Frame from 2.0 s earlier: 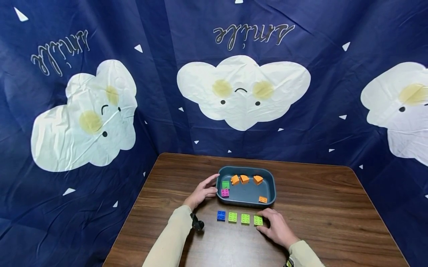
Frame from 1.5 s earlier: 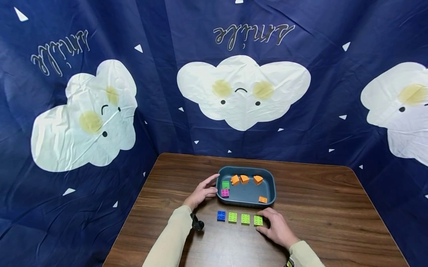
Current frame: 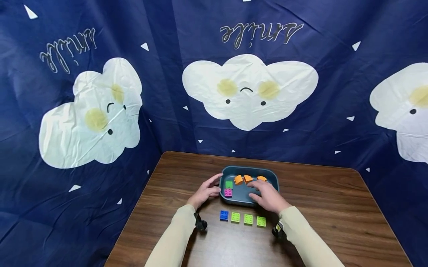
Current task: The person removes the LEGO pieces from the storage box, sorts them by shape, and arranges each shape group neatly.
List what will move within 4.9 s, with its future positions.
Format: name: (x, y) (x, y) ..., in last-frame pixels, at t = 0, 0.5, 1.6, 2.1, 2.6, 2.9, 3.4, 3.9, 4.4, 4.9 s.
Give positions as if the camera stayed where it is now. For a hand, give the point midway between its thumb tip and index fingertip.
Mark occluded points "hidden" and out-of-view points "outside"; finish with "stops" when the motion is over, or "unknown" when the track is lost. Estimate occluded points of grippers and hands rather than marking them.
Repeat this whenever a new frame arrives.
magenta square brick: (228, 193) (228, 193) (229, 194) (233, 196) (235, 194) (238, 192) (244, 188) (255, 191) (265, 201) (275, 216)
right hand: (242, 191) (228, 192) (222, 196) (230, 197) (229, 197) (231, 194) (234, 189) (245, 195) (256, 204) (265, 216)

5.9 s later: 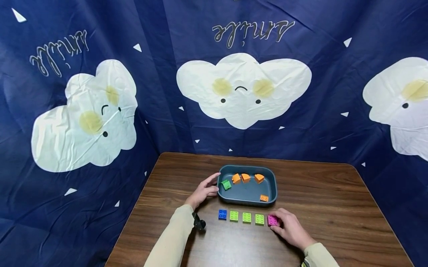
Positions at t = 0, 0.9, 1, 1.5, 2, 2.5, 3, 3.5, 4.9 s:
right hand: (264, 223) (264, 222) (264, 223) (264, 223) (265, 223) (265, 223) (265, 224) (268, 208) (254, 199)

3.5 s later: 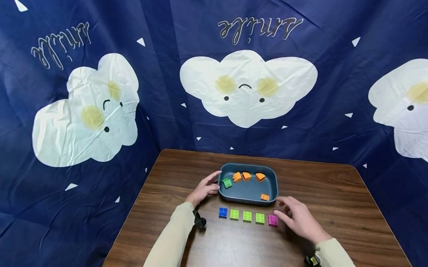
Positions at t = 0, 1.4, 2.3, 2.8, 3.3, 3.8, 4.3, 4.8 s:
orange curved brick: (265, 197) hidden hidden hidden (261, 189) (260, 184) (248, 200) (234, 219)
right hand: (270, 207) (255, 198) (260, 196) (257, 195) (255, 191) (253, 185) (240, 202) (225, 222)

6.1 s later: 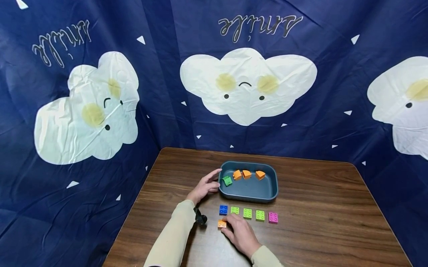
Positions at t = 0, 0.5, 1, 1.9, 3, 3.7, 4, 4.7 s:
right hand: (215, 226) (216, 226) (216, 226) (220, 227) (257, 185) (253, 177) stops

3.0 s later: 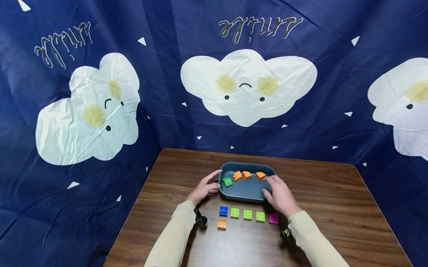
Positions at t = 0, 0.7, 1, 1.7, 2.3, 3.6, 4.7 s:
orange curved brick: (261, 176) (258, 176) (257, 177) (256, 180) (255, 182) (251, 189) (235, 225)
right hand: (257, 186) (253, 178) (253, 180) (251, 181) (251, 183) (243, 192) (228, 228)

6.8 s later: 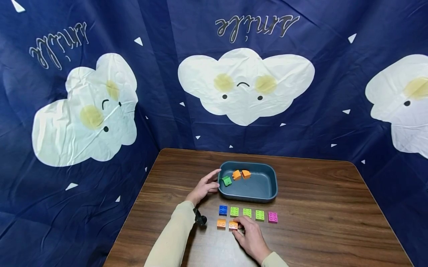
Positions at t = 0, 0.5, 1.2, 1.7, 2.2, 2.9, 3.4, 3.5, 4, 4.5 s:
right hand: (228, 229) (228, 229) (229, 230) (235, 222) (250, 198) (249, 180) (243, 176) (242, 176) (239, 176) (239, 179)

